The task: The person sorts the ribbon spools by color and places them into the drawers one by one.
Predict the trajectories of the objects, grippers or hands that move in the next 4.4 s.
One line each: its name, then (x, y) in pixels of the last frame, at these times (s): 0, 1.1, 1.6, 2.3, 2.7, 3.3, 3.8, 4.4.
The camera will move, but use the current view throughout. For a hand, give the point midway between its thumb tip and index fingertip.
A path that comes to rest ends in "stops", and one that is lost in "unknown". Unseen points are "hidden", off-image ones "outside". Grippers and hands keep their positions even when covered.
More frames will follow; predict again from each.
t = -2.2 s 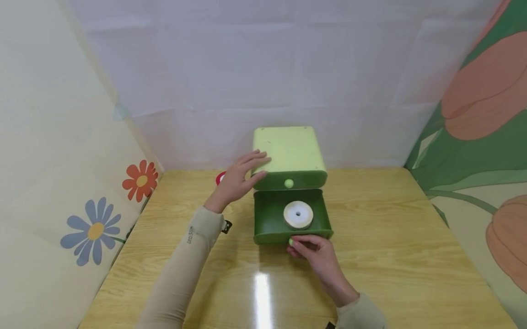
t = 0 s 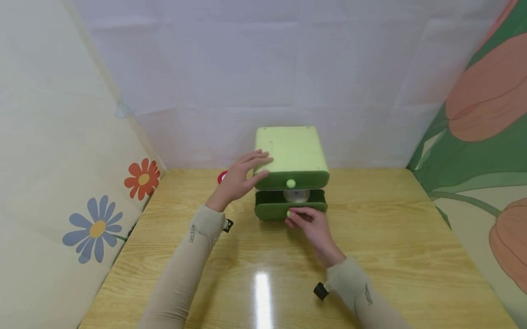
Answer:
green drawer with round knob: (291, 211) (290, 202) (290, 200) stops
right hand: (280, 213) (279, 204) (279, 202) (279, 199) (279, 198) (280, 199) (286, 212) (280, 215)

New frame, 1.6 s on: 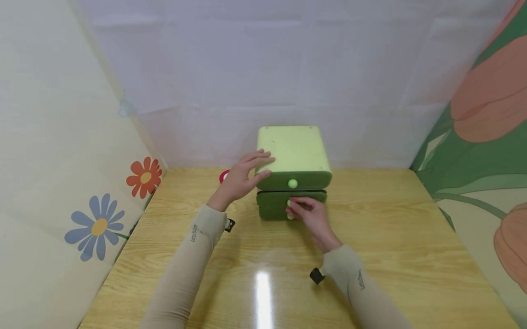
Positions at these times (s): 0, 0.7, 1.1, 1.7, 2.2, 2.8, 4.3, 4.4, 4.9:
green drawer with round knob: (289, 214) (289, 214) (289, 214) (289, 214) (289, 214) (290, 212) (291, 225) (291, 227) (292, 232)
right hand: (281, 202) (281, 199) (281, 198) (282, 199) (287, 212) (282, 215) (284, 228) (283, 230) (284, 235)

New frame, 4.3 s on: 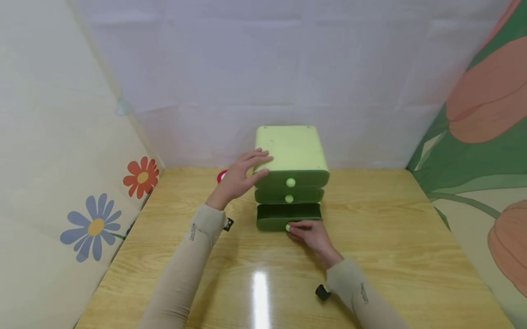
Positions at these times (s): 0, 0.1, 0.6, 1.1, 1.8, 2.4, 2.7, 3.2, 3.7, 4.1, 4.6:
red ribbon spool: (223, 176) (223, 176) (223, 176) (223, 176) (223, 176) (223, 176) (223, 176) (223, 176) (230, 180) (229, 185) (229, 186)
green drawer with round knob: (289, 225) (289, 227) (290, 232) (291, 238) (290, 245) stops
right hand: (282, 228) (281, 230) (282, 235) (283, 242) (282, 248) stops

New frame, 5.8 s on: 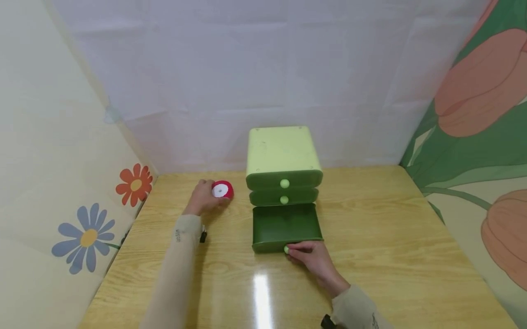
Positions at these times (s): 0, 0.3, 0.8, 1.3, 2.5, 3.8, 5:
red ribbon spool: (221, 191) (224, 188) (225, 203) (240, 223) (284, 229) (278, 213) (278, 213)
left hand: (213, 191) (216, 190) (217, 206) (231, 227) (266, 224) (250, 165) (252, 168)

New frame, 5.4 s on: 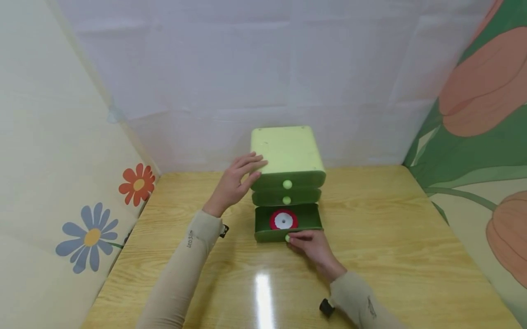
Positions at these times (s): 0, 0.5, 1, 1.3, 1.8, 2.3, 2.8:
green drawer with round knob: (289, 235) (288, 229) (288, 221) (287, 219) (287, 216) stops
right hand: (280, 239) (280, 232) (279, 224) (279, 222) (278, 219) stops

